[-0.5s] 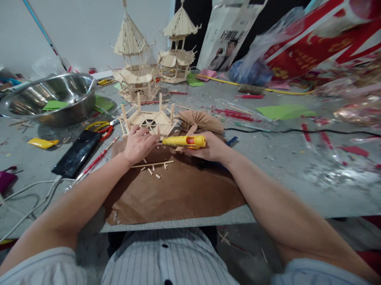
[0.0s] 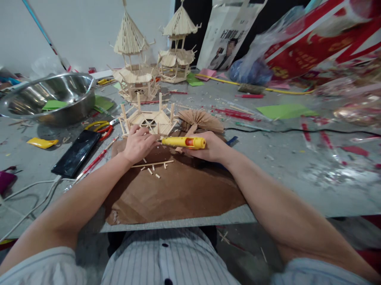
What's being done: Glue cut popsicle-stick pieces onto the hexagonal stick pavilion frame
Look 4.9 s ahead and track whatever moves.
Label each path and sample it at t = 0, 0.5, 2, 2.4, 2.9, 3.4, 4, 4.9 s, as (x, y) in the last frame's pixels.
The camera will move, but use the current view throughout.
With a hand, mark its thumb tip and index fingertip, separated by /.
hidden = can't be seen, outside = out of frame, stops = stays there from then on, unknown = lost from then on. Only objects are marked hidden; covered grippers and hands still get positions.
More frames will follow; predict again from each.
yellow hot glue gun: (186, 142) (189, 138) (188, 134) (189, 135) (189, 134) (195, 131) (203, 126) (212, 117)

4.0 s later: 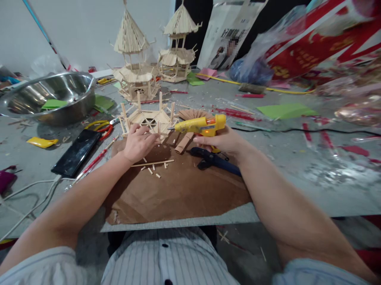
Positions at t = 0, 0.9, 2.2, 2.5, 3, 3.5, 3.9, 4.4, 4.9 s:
yellow hot glue gun: (204, 126) (213, 117) (221, 120) (218, 124) (215, 123) stops
right hand: (191, 140)/(195, 139) (199, 125)/(201, 127) (220, 113)/(214, 123) (221, 115)/(228, 127) (222, 115)/(228, 125) (218, 114)/(223, 126) (216, 116)/(219, 127) stops

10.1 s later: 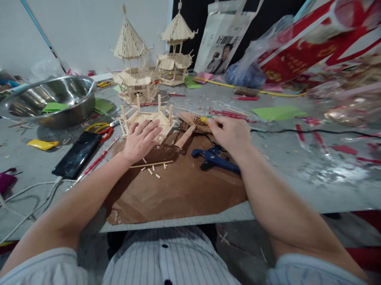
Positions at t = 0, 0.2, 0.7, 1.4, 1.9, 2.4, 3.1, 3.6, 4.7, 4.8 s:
right hand: (208, 119)/(212, 131) (208, 119)/(211, 131) (207, 120)/(210, 130) (207, 120)/(209, 130) (207, 121)/(210, 129) (204, 122)/(209, 132) (200, 125)/(205, 133) (160, 142)/(160, 123) (157, 144)/(154, 124) (158, 143)/(154, 123)

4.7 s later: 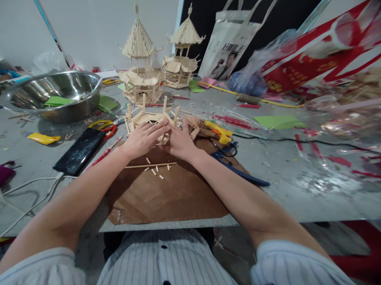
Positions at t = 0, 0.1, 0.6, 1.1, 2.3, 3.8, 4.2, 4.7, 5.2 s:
left hand: (158, 140)/(170, 128) (159, 140)/(170, 127) (159, 140)/(170, 128) (160, 140)/(169, 128) (159, 140)/(170, 128) (126, 134)/(129, 130) (125, 136)/(124, 131) (123, 146)/(125, 145) (124, 146)/(125, 145)

